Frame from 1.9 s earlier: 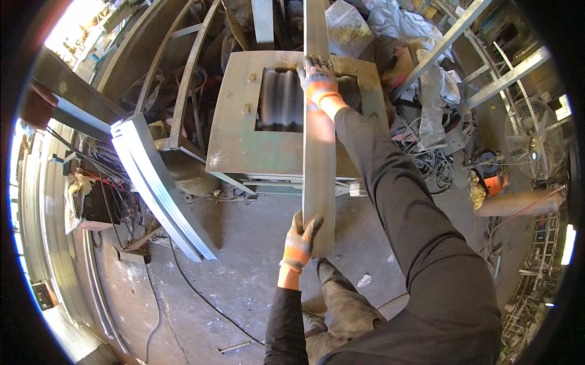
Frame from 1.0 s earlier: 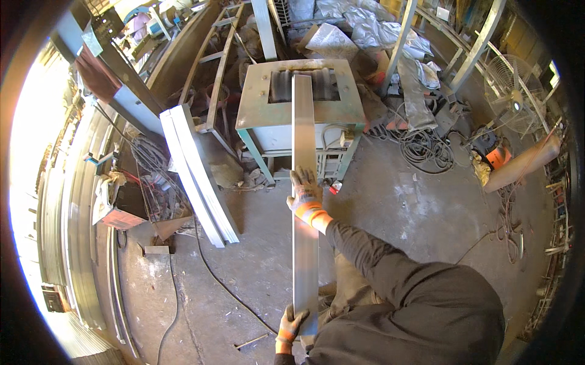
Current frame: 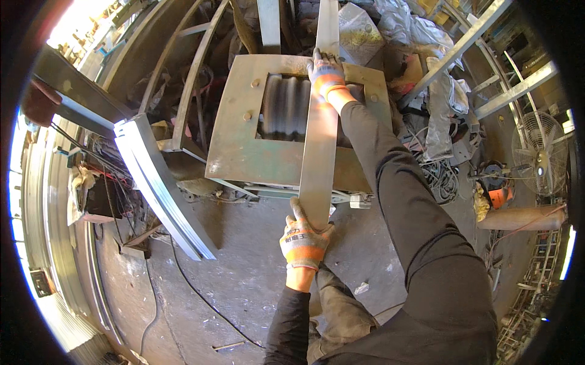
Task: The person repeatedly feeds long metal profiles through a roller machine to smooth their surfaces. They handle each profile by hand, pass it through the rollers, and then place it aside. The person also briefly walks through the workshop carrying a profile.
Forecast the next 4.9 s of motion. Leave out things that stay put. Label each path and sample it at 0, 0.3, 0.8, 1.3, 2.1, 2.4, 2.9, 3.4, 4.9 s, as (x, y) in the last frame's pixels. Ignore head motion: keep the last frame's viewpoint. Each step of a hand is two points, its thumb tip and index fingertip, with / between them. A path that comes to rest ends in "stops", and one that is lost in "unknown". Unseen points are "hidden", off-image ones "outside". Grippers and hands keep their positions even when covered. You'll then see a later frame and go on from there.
pair of long aluminium profiles: (321, 119) (321, 147) (306, 283) (263, 345) (313, 285) (319, 183) (317, 142) (302, 252) (315, 141)
left hand: (331, 228)/(292, 199) (328, 275)/(287, 248) outside/(275, 358) outside outside (284, 297)/(275, 304) (299, 222)/(296, 234) (281, 331)/(281, 332) (300, 215)/(293, 208)
right hand: (307, 61)/(317, 48) (306, 96)/(314, 81) (290, 255)/(301, 233) (263, 361)/(269, 343) (313, 331)/(278, 321) (293, 127)/(305, 92) (306, 70)/(315, 59) (289, 192)/(303, 163) (300, 73)/(312, 60)

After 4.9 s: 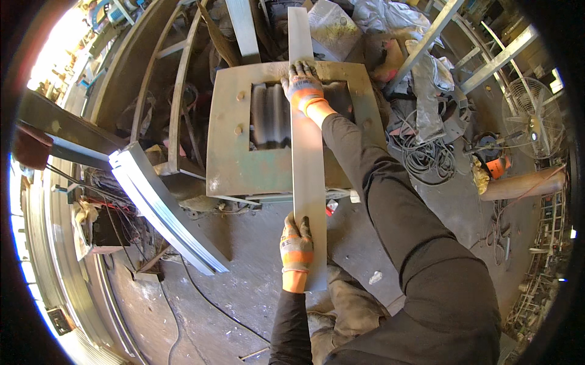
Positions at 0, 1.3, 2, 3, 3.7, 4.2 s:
pair of long aluminium profiles: (307, 146) (318, 284) (316, 154) (308, 316) (307, 134) (309, 184)
left hand: (304, 219)/(296, 213) (301, 343)/(303, 337) (304, 227)/(320, 232) outside (318, 240)/(303, 234) (320, 293)/(303, 288)
right hand: (283, 80)/(292, 65) (313, 267)/(329, 238) (302, 86)/(306, 68) (317, 285)/(320, 260) (290, 74)/(299, 55) (294, 131)/(302, 106)

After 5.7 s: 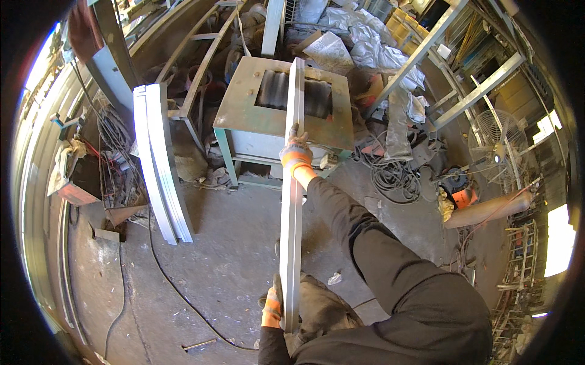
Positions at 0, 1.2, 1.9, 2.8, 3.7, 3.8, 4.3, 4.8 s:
pair of long aluminium profiles: (292, 190) (294, 205) (291, 158) (282, 166) (255, 268) (249, 268) (245, 281) (245, 280)
left hand: (273, 277)/(288, 285) (295, 321)/(286, 306) (286, 257)/(274, 250) (277, 280)/(264, 269) (254, 354)/(247, 352) (252, 353)/(247, 351) (234, 351)/(249, 351) outside
right hand: (286, 149)/(300, 122) (302, 162)/(311, 144) (291, 108)/(302, 90) (284, 123)/(297, 103) (244, 272)/(264, 250) (248, 270)/(263, 251) (250, 282)/(248, 266) (246, 263)/(247, 245)

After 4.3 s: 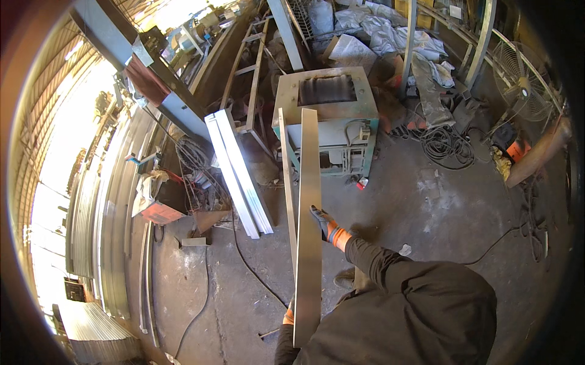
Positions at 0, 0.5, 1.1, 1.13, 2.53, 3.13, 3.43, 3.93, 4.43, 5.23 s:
pair of long aluminium profiles: (305, 221) (302, 212) (318, 147) (321, 144) (328, 107) (327, 173) (320, 171) (328, 97) (328, 102) (324, 184)
left hand: (298, 296)/(311, 297) (304, 310)/(303, 301) (312, 245)/(305, 252) (315, 238)/(307, 245) (328, 149)/(325, 162) (321, 252)/(317, 260) (309, 247)/(312, 258) (335, 135)/(343, 138) (332, 146)/(341, 146) (322, 268)/(340, 268)
right hand: (307, 215)/(306, 206) (302, 201)/(305, 192) (316, 139)/(326, 130) (319, 133)/(330, 124) (318, 88)/(321, 82) (315, 157)/(320, 144) (314, 156)/(319, 138) (314, 77)/(318, 71) (320, 82)/(321, 74) (317, 164)/(319, 146)

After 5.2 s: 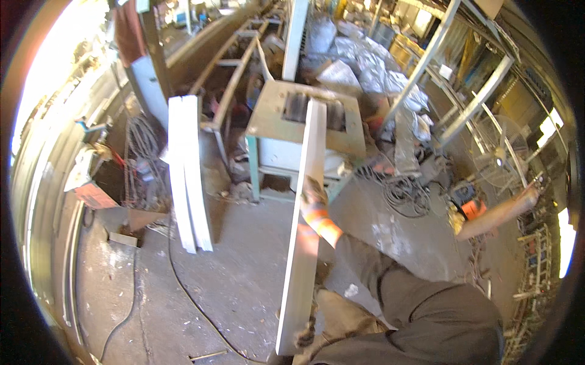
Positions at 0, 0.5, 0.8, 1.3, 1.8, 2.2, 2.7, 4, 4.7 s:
pair of long aluminium profiles: (305, 224) (282, 78) (262, 213) (324, 171) (320, 130) (318, 141) (307, 200) (314, 149) (275, 255)
left hand: (290, 320)/(313, 321) (219, 288)/(212, 283) (211, 328)/(158, 301) (288, 275)/(267, 276) (308, 185)/(307, 197) (297, 212)/(300, 222) (276, 295)/(282, 305) (306, 219)/(320, 220) (247, 346)/(266, 348)
right hand: (298, 195)/(306, 175) (295, 110)/(286, 100) (285, 220)/(266, 188) (319, 134)/(314, 115) (314, 91)/(317, 85) (313, 102)/(316, 95) (303, 151)/(307, 138) (307, 120)/(310, 108) (272, 226)/(284, 217)

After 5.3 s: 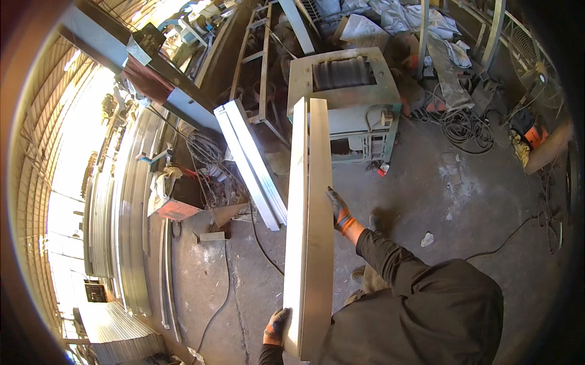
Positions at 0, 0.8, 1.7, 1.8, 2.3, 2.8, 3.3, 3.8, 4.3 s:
pair of long aluminium profiles: (309, 228) (263, 208) (229, 151) (232, 154) (231, 147) (228, 147) (216, 186) (174, 255) (127, 286)
bundle of three aluminium profiles: (244, 172) (244, 172) (244, 172) (244, 172) (236, 138) (236, 145) (223, 201) (175, 252) (125, 288)
left hand: (283, 311)/(290, 307) (272, 321)/(273, 303) (229, 150)/(229, 149) (233, 154)/(234, 153) (230, 145)/(230, 142) (227, 147)/(228, 143) (215, 181)/(213, 174) (175, 252)/(171, 247) (158, 279)/(152, 275)
right hand: (331, 187)/(320, 190) (261, 169)/(268, 155) (238, 174)/(242, 171) (240, 168)/(245, 168) (234, 157)/(245, 155) (234, 155)/(242, 145) (226, 188)/(219, 171) (181, 255)/(162, 243) (121, 283)/(109, 272)

